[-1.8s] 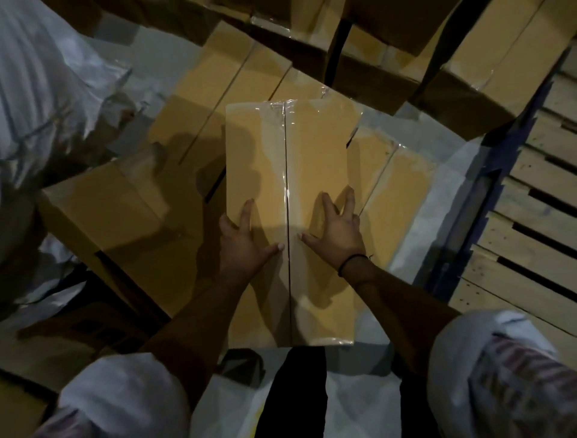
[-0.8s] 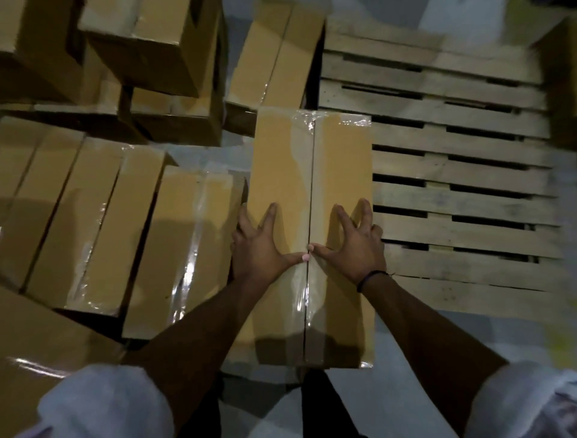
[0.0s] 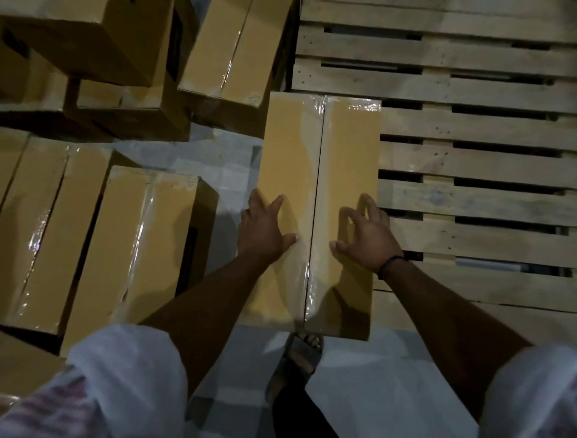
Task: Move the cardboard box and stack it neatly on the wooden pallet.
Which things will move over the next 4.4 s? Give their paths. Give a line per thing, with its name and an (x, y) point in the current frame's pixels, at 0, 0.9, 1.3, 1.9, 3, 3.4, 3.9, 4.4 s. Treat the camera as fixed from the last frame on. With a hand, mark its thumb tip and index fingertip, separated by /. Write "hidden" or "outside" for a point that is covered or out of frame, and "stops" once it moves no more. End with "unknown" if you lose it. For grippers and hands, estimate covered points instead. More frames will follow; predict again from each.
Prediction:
brown cardboard box with clear tape: (315, 213) (325, 191) (324, 190) (335, 196) (337, 219) (348, 229) (354, 237) (358, 241)
left hand: (299, 236)/(280, 193) (239, 339)/(250, 303) (253, 334)/(254, 303) (265, 346)/(267, 313) (261, 290)/(234, 243) (277, 196)/(252, 163) (281, 150)/(270, 121) (282, 152)/(274, 120)
right hand: (333, 244)/(345, 208) (326, 359)/(326, 330) (341, 347)/(338, 327) (356, 360)/(354, 342) (325, 293)/(337, 256) (295, 183)/(304, 153) (282, 122)/(291, 87) (284, 125)/(290, 91)

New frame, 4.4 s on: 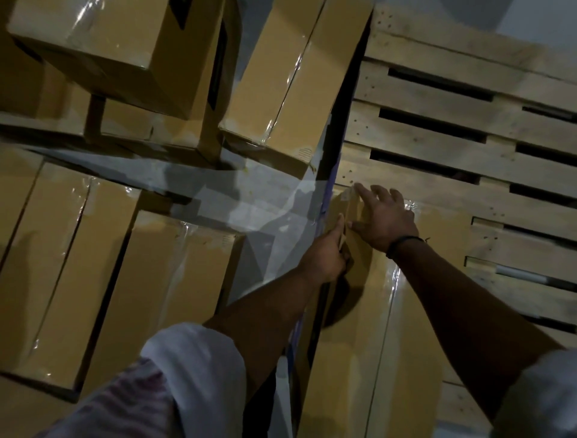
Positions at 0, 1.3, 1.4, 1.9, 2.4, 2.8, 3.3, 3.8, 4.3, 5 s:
brown cardboard box with clear tape: (389, 316) (373, 324) (369, 320) (372, 313) (359, 311) stops
brown cardboard box with scuffed taped seam: (162, 298) (162, 298) (162, 298) (162, 298) (162, 298) (162, 298) (172, 326) outside outside outside
left hand: (345, 255)/(339, 212) (375, 318)/(360, 275) (374, 316)/(362, 274) (367, 366)/(353, 327) (314, 392)/(289, 346) (148, 364)/(124, 335) (135, 346)/(111, 314) outside unknown
right hand: (350, 222)/(361, 182) (393, 326)/(421, 298) (392, 327)/(419, 297) (411, 385)/(440, 358) (365, 405)/(393, 366) (178, 379)/(206, 344) (155, 347)/(187, 324) outside unknown

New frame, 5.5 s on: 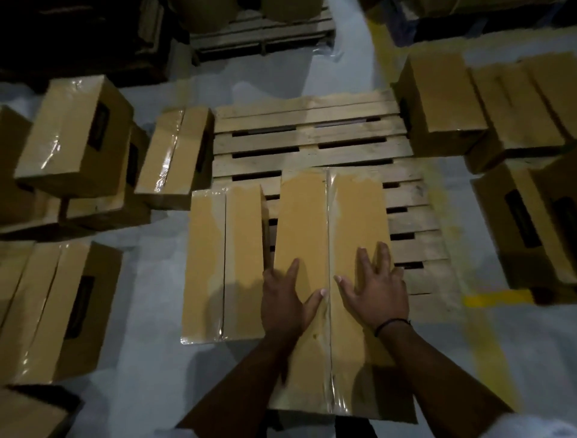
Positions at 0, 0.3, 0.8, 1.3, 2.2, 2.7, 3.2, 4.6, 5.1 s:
brown cardboard box with scuffed taped seam: (331, 289) (323, 267) (301, 256) (302, 257) (301, 265) (301, 266) (301, 264) (301, 255) (302, 255)
left hand: (327, 289)/(294, 256) (316, 279)/(294, 253) (287, 275)/(271, 251) (282, 331)/(269, 293) (268, 344)/(268, 313) (271, 345)/(268, 313) (278, 345)/(268, 314) (288, 274)/(273, 246) (289, 283)/(279, 249)
right hand: (340, 276)/(365, 247) (332, 265)/(348, 240) (310, 262)/(322, 239) (312, 303)/(322, 272) (334, 339)/(324, 319) (330, 336)/(323, 318) (323, 340)/(323, 320) (332, 236)/(338, 239) (318, 283)/(326, 261)

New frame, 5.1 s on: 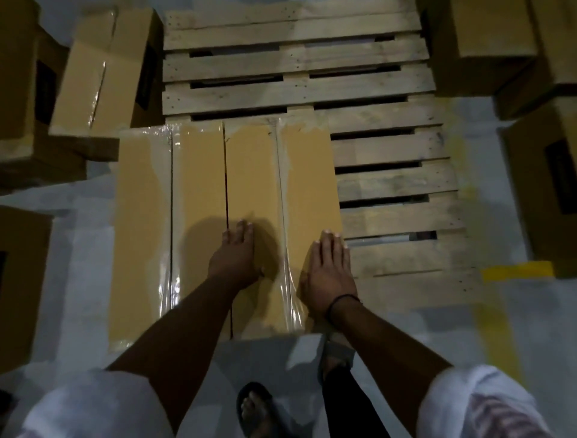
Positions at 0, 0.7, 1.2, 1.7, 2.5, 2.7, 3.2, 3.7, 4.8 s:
brown cardboard box with scuffed taped seam: (284, 228) (257, 225) stops
left hand: (265, 268)/(249, 219) outside unknown
right hand: (306, 270)/(319, 237) outside unknown

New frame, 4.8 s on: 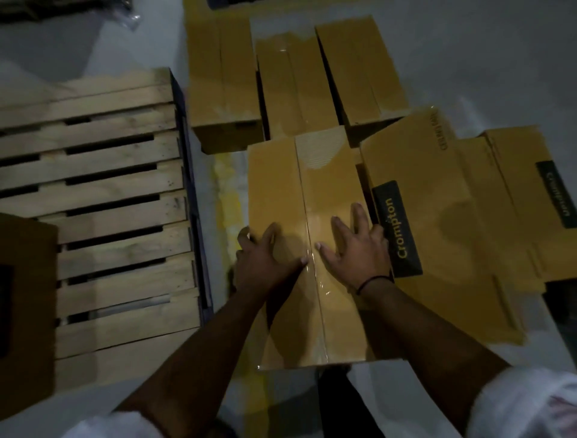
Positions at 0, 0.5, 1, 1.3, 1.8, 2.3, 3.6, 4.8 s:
brown cardboard box with torn corner patch: (311, 248) (164, 290) (100, 316) (89, 304) (99, 287) (90, 279) (101, 283) (101, 289)
left hand: (310, 260)/(276, 224) (81, 335)/(48, 285) outside outside outside outside outside (218, 366)/(204, 320)
right hand: (320, 244)/(336, 216) (100, 321)/(137, 278) (19, 355)/(48, 313) (8, 333)/(33, 298) (23, 348)/(44, 306) (24, 408)/(56, 354) (40, 348)/(89, 321) (255, 348)/(284, 311)

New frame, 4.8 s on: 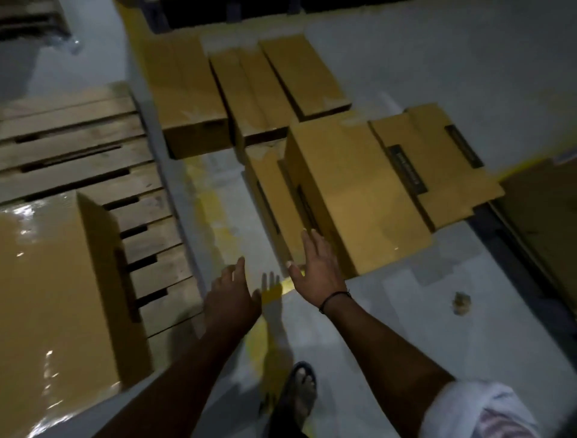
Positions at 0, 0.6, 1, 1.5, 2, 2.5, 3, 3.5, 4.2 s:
brown Crompton box with yellowish tape: (356, 194) (364, 168) (356, 161) (368, 169) (377, 173) (298, 220) (195, 285) (137, 263) (139, 261)
left hand: (261, 288)/(239, 256) (334, 217)/(313, 196) (337, 185)/(318, 170) (360, 199)/(332, 179) (373, 195)/(330, 182) (296, 239)/(245, 229) (193, 289)/(150, 272) (135, 278)/(107, 258) (142, 310)/(120, 273)
right hand: (291, 261)/(306, 229) (366, 202)/(381, 179) (357, 180)/(366, 158) (373, 180)/(386, 152) (368, 174)/(371, 153) (290, 213)/(290, 198) (205, 273)/(214, 251) (158, 262)/(168, 239) (170, 278)/(176, 249)

